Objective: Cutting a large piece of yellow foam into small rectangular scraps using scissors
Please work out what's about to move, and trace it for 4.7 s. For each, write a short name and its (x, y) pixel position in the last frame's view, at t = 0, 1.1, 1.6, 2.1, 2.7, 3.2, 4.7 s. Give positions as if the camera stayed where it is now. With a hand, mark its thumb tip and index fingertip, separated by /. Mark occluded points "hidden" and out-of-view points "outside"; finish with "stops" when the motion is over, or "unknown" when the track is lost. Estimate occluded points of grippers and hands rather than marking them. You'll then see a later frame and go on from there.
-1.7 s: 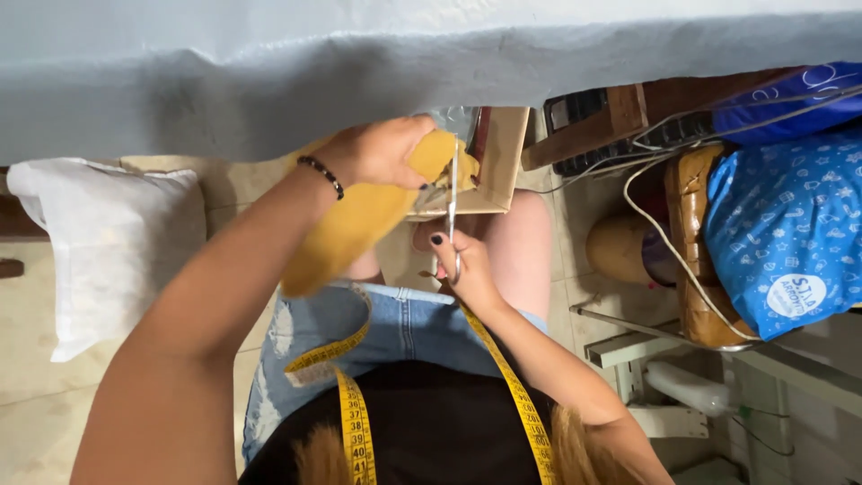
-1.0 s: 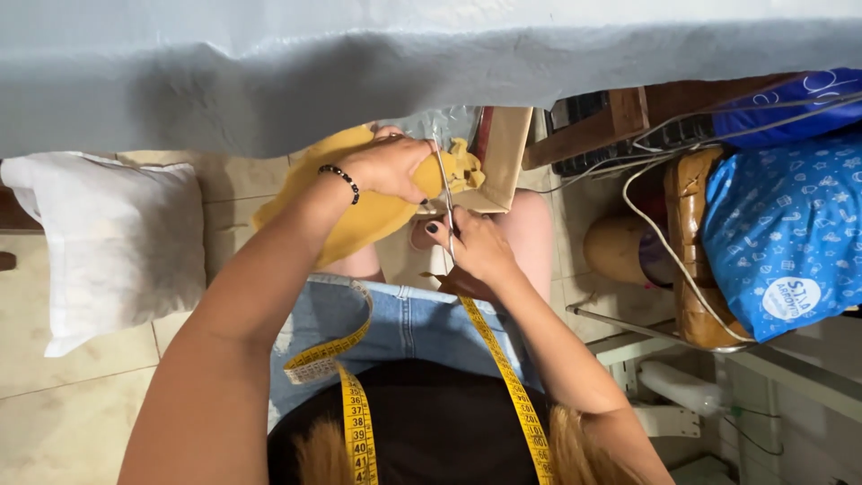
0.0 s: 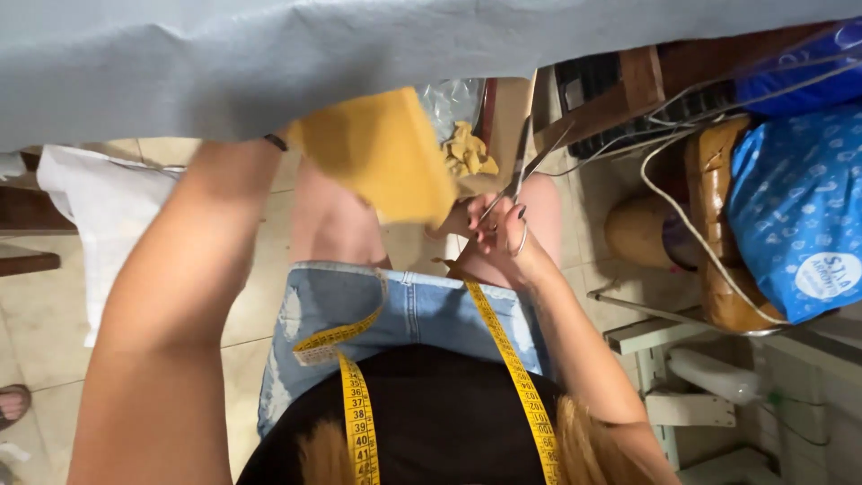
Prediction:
large yellow foam sheet: (377, 155) (349, 157) (336, 167) (345, 165) (336, 171) stops
metal scissors: (519, 182) (481, 169) (453, 207) (450, 203) (454, 217) (456, 210) (439, 214)
left hand: (421, 148)/(407, 83) (412, 178)/(441, 154) (414, 194)/(436, 171) (402, 209)/(410, 217) (405, 200)/(404, 199) (398, 190)/(395, 197) (399, 198)/(404, 208)
right hand: (524, 200)/(472, 204) (472, 175)/(449, 196) (439, 226)/(445, 257) (435, 226)/(442, 262) (441, 235)/(452, 270) (445, 242)/(456, 270) (423, 242)/(437, 273)

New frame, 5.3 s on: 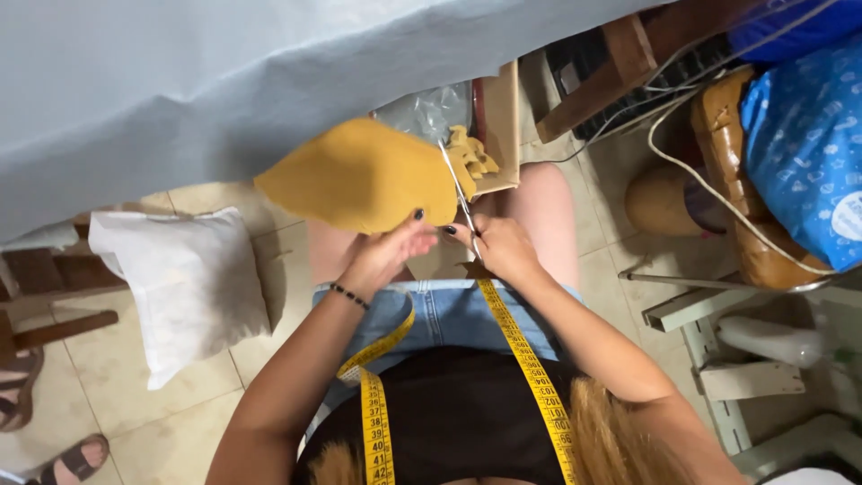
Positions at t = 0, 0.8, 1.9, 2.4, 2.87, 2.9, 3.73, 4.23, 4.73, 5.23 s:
large yellow foam sheet: (361, 175) (363, 198) (363, 198) (363, 198) (363, 198) (363, 198) (378, 213) (370, 188) (400, 146) (360, 160)
metal scissors: (462, 199) (493, 192) (480, 181) (492, 178) (512, 174) (514, 170) (533, 224) (502, 176) (500, 156) (490, 209)
yellow foam strip: (462, 172) (476, 150) (448, 119) (475, 145) (477, 144) (478, 141) hidden hidden hidden hidden
left hand: (419, 216)/(430, 226) (473, 166)/(476, 151) (442, 135)/(436, 113) (467, 159)/(471, 144) (469, 155)/(471, 134) (473, 154)/(474, 127) (318, 232)/(292, 211) (301, 201)/(282, 181) (398, 203)/(405, 171) (401, 178)/(397, 163)
right hand: (450, 226)/(476, 245) (517, 219)/(531, 231) (485, 213)/(506, 214) (479, 194)/(499, 224) (510, 176)/(513, 213) (515, 174)/(514, 213) (515, 250)/(517, 255) (488, 196)/(492, 171) (457, 174)/(469, 177) (473, 228)/(476, 226)

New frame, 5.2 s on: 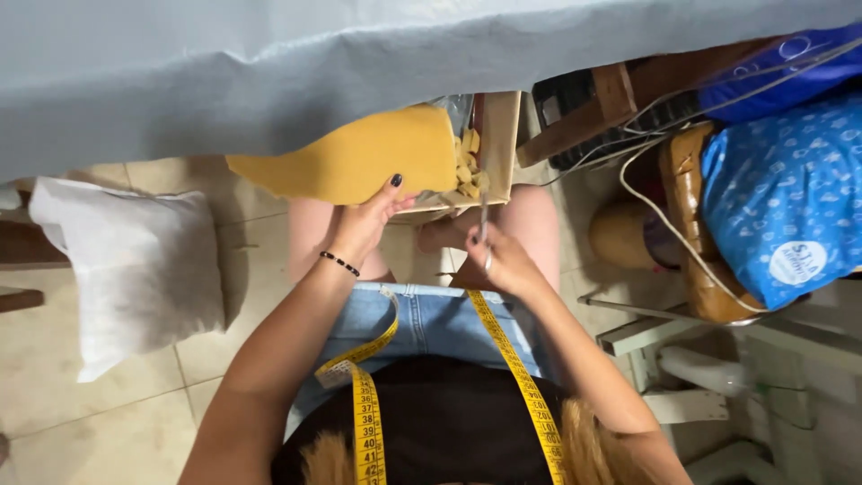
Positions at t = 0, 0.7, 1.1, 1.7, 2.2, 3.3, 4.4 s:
large yellow foam sheet: (361, 156) (353, 168) (350, 191) (363, 195) (365, 203) stops
metal scissors: (483, 220) (455, 219) (464, 223) (476, 225) (489, 241) (494, 197) (485, 194)
yellow foam strip: hidden hidden hidden (473, 199) (483, 209) (471, 164) (464, 148)
left hand: (397, 180)/(393, 164) (404, 196)/(408, 196) (414, 235)/(420, 236) (423, 246)/(423, 244) (476, 211)/(494, 190) (465, 172)/(461, 159) (458, 150)/(462, 134)
right hand: (467, 236)/(467, 235) (442, 246)/(457, 265) (456, 253)/(466, 261) (465, 247)/(487, 258) (478, 248)/(501, 251) (483, 216)/(489, 245) (479, 210)/(483, 245)

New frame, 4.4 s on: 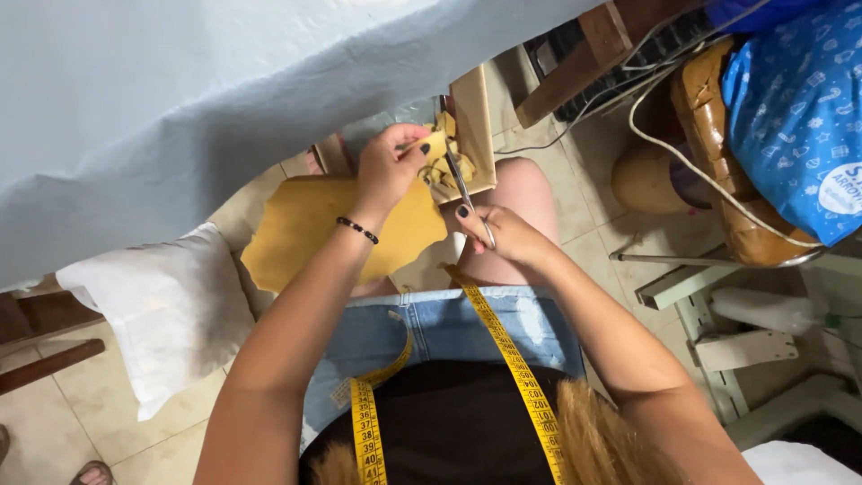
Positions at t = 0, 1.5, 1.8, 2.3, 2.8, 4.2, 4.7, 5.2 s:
large yellow foam sheet: (334, 225) (357, 218) (348, 230) (358, 218) (332, 207) (341, 207) (367, 208) (333, 194)
metal scissors: (462, 189) (502, 227) (447, 225) (441, 199) (433, 200) (429, 220) (440, 213) (433, 212)
left hand: (425, 147)/(427, 129) (381, 177)/(367, 157) (373, 175)/(356, 169) (377, 163)/(350, 166) (368, 137)/(354, 136) (389, 153)/(379, 140) (410, 159)/(402, 138) (389, 156)/(388, 141)
right hand: (458, 209)/(471, 242) (490, 258)/(488, 267) (436, 245)/(441, 268) (431, 217)/(438, 251) (428, 225)/(439, 253) (424, 241)/(428, 260) (425, 225)/(439, 256) (426, 235)/(431, 255)

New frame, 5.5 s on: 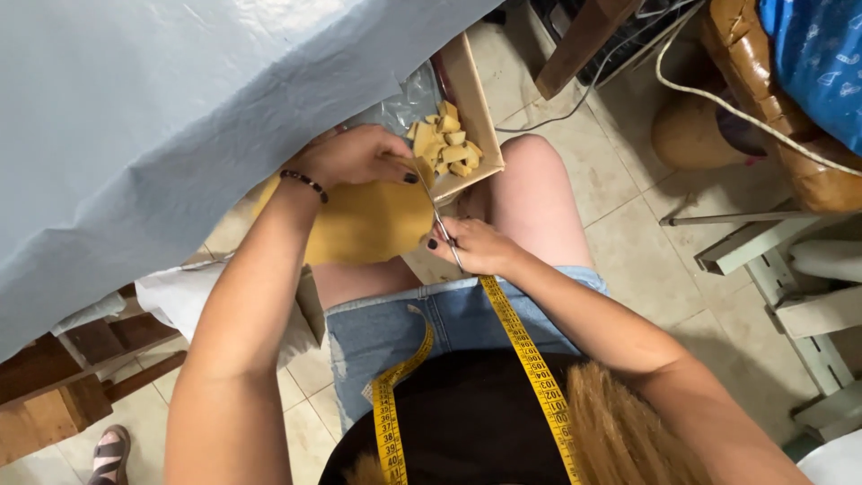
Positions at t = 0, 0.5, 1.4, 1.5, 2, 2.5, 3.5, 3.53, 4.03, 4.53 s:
large yellow foam sheet: (357, 213) (361, 207) (339, 212) (339, 202) (365, 214) (366, 223) (353, 225) stops
metal scissors: (438, 218) (442, 199) (440, 203) (435, 208) (436, 206) (433, 204) (444, 199) (444, 200) (458, 178) (485, 164)
yellow foam strip: hidden hidden hidden hidden hidden hidden (420, 113) (421, 116) (435, 130) (450, 120)
left hand: (411, 177)/(412, 168) (416, 163)/(418, 157) (378, 129)/(375, 123) (380, 139)/(375, 130) (397, 154)/(388, 132) (404, 171)/(397, 152) (409, 123)/(406, 114) (413, 127)/(408, 117) (438, 148)/(442, 146) (449, 126)/(447, 119)
right hand: (424, 241)/(440, 242) (430, 224)/(456, 253) (440, 224)/(444, 244) (436, 233)/(440, 247) (429, 233)/(452, 256) (425, 230)/(449, 251) (443, 223)/(453, 248) (443, 222)/(452, 246) (451, 193)/(462, 230) (490, 173)/(463, 209)

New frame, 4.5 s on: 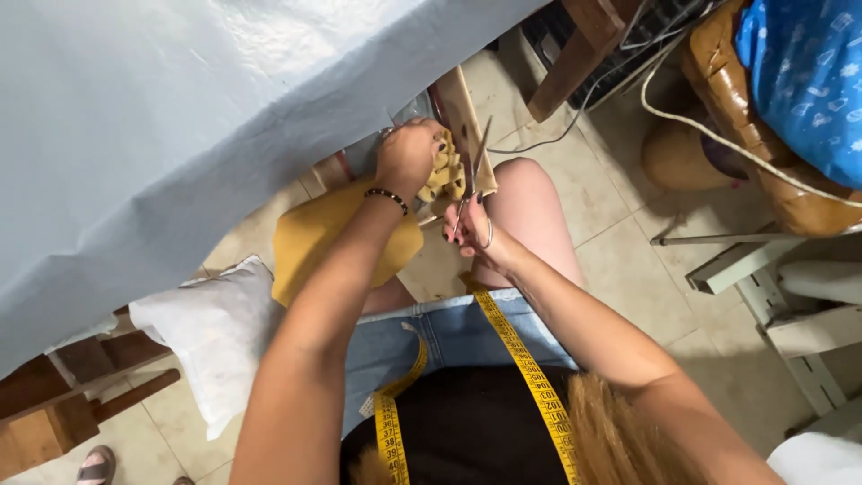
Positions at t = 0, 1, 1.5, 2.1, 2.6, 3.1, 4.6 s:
large yellow foam sheet: (343, 240) (343, 240) (343, 240) (343, 240) (342, 243) (348, 198) (315, 207)
metal scissors: (471, 182) (467, 188) (478, 198) (476, 201) (465, 198) (463, 196) (424, 234)
right hand: (475, 191)/(451, 225) (467, 186)/(448, 213) (480, 196)/(457, 220) (478, 199)/(457, 228) (454, 207)/(442, 232) (451, 226)/(428, 222) (420, 256)/(422, 268)

